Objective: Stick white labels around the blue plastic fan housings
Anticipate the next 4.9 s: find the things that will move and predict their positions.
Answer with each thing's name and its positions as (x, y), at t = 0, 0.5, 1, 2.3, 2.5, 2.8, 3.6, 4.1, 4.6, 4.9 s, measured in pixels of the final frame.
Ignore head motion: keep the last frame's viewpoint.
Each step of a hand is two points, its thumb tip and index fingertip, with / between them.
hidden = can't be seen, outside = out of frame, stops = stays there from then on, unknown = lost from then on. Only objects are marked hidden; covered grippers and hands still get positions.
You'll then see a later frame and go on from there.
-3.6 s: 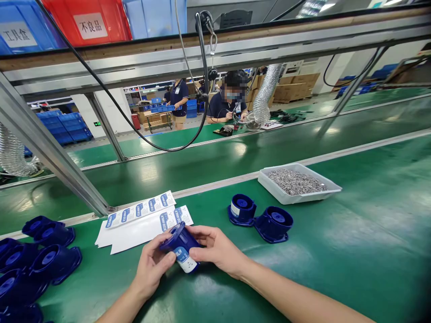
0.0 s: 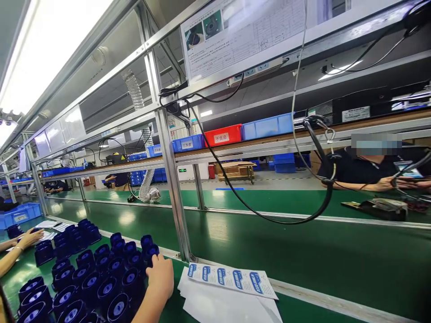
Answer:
blue plastic fan housing: (152, 262) (204, 304) outside outside outside outside outside stops
white and blue label: hidden hidden (309, 315) outside outside outside outside outside outside outside

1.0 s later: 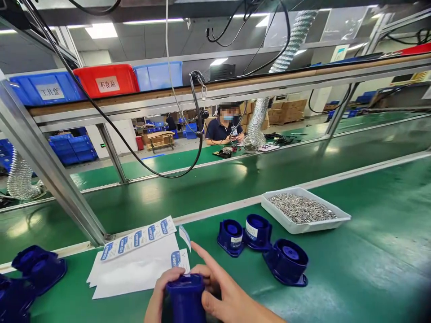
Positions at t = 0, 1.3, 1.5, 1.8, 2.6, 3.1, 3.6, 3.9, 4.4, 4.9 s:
blue plastic fan housing: (186, 300) (170, 278) stops
white and blue label: (185, 238) (193, 261) (191, 268) (189, 267) (187, 287) stops
left hand: (180, 305)/(178, 278) (178, 292)/(165, 259) (178, 297)/(166, 258) (178, 296)/(167, 259) (178, 300)/(172, 260) stops
right hand: (205, 300)/(189, 245) (202, 268)/(202, 266) (197, 267)/(201, 270) (199, 270)/(201, 274) (191, 278)/(196, 283) (192, 280)/(196, 286) stops

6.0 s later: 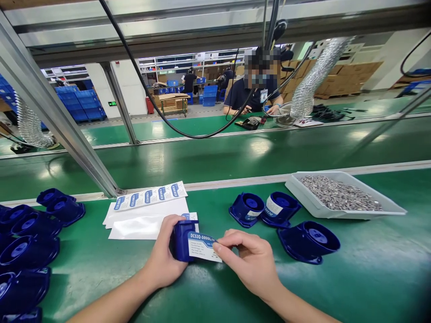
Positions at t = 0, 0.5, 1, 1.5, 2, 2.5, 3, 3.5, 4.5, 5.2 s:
blue plastic fan housing: (184, 240) (185, 241) (184, 241) (185, 241) (185, 241) (185, 241) (185, 241) (185, 241) (185, 241) (195, 252)
white and blue label: (205, 248) (200, 249) (200, 249) (200, 249) (200, 248) (199, 248) (199, 247) (200, 246) (199, 246) (209, 263)
left hand: (189, 253)/(186, 221) (189, 253)/(186, 221) (189, 253)/(186, 220) (190, 252)/(186, 220) (189, 253)/(187, 221) (190, 252)/(186, 221) (190, 252)/(186, 221) (190, 252)/(186, 220) (192, 251)/(186, 222) (194, 257)/(201, 235)
right hand: (214, 243)/(216, 252) (209, 245)/(212, 253) (209, 244)/(211, 252) (208, 244)/(211, 251) (209, 245)/(211, 250) (208, 244)/(210, 250) (208, 243)/(209, 249) (207, 243)/(210, 248) (206, 241)/(207, 247) (196, 250)/(196, 226)

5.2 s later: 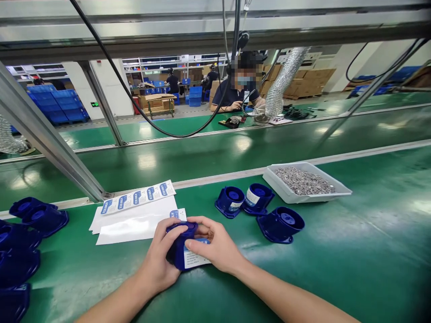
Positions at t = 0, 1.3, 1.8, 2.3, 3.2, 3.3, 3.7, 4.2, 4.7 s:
blue plastic fan housing: (183, 246) (177, 236) (179, 240) (179, 244) (178, 248) (181, 253) (180, 251) (178, 253) (182, 260)
white and blue label: (196, 254) (184, 237) (186, 240) (184, 243) (184, 247) (188, 256) (186, 251) (185, 253) (188, 264)
left hand: (183, 251)/(188, 229) (182, 242)/(169, 217) (178, 253)/(169, 221) (181, 252)/(179, 233) (184, 252)/(179, 251) (184, 249)/(179, 254) (178, 238)/(175, 224) (173, 241)/(176, 229) (177, 252)/(181, 235)
right hand: (183, 244)/(184, 222) (185, 246)/(184, 216) (194, 258)/(185, 227) (184, 263)/(182, 229) (185, 257)/(187, 240) (185, 250)/(190, 242) (178, 277)/(179, 237) (180, 270)/(186, 248) (181, 251)/(186, 250)

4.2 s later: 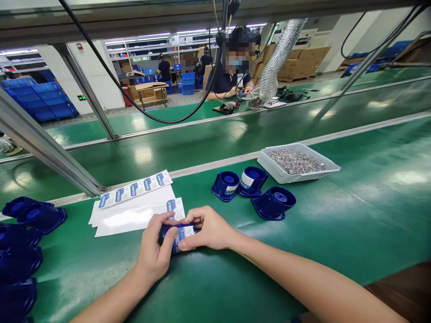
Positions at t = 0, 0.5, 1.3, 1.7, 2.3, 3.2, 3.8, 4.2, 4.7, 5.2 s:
blue plastic fan housing: (178, 238) (179, 242) (182, 244) (186, 252) (185, 238) (178, 232) (178, 230) (195, 208) (242, 197) (245, 198)
white and blue label: (184, 237) (187, 246) (187, 247) (193, 259) (192, 245) (179, 245) (176, 241) (201, 228) (226, 214) (249, 201)
white and blue label: (174, 208) (174, 208) (174, 208) (174, 208) (174, 208) (174, 208) (174, 208) (174, 208) (174, 208) (184, 222)
white label backing sheet: (137, 221) (137, 221) (137, 221) (137, 221) (137, 221) (137, 221) (137, 221) (137, 221) (137, 221) (144, 229)
left hand: (172, 227)/(174, 215) (177, 237)/(179, 221) (173, 250)/(177, 219) (173, 248)/(183, 225) (166, 257)/(166, 218) (173, 231)/(174, 219) (187, 245)/(174, 221) (183, 234)/(167, 204) (158, 216)/(161, 199) (158, 218)/(172, 209)
right hand: (179, 252)/(185, 232) (179, 235)/(185, 234) (175, 258)/(180, 240) (184, 251)/(183, 241) (198, 228)/(176, 227) (187, 242)/(175, 208) (186, 239)/(175, 206) (202, 221)/(199, 186) (222, 193)/(218, 182) (193, 217)/(189, 224)

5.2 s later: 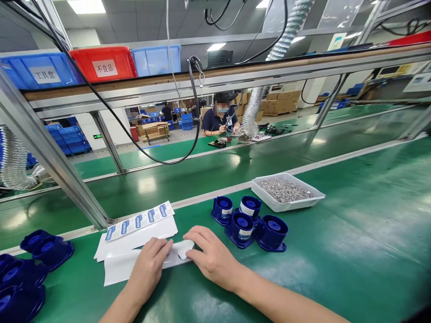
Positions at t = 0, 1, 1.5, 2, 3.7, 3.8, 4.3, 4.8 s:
blue plastic fan housing: (54, 252) hidden hidden (210, 280) (182, 267) (183, 270) (186, 276) (183, 263)
white and blue label: (184, 250) (176, 239) (195, 221) (209, 207) hidden (177, 222) (179, 226) (183, 217)
white label backing sheet: (147, 263) (140, 244) stops
right hand: (192, 247)/(190, 255) (185, 266)/(174, 241) unknown

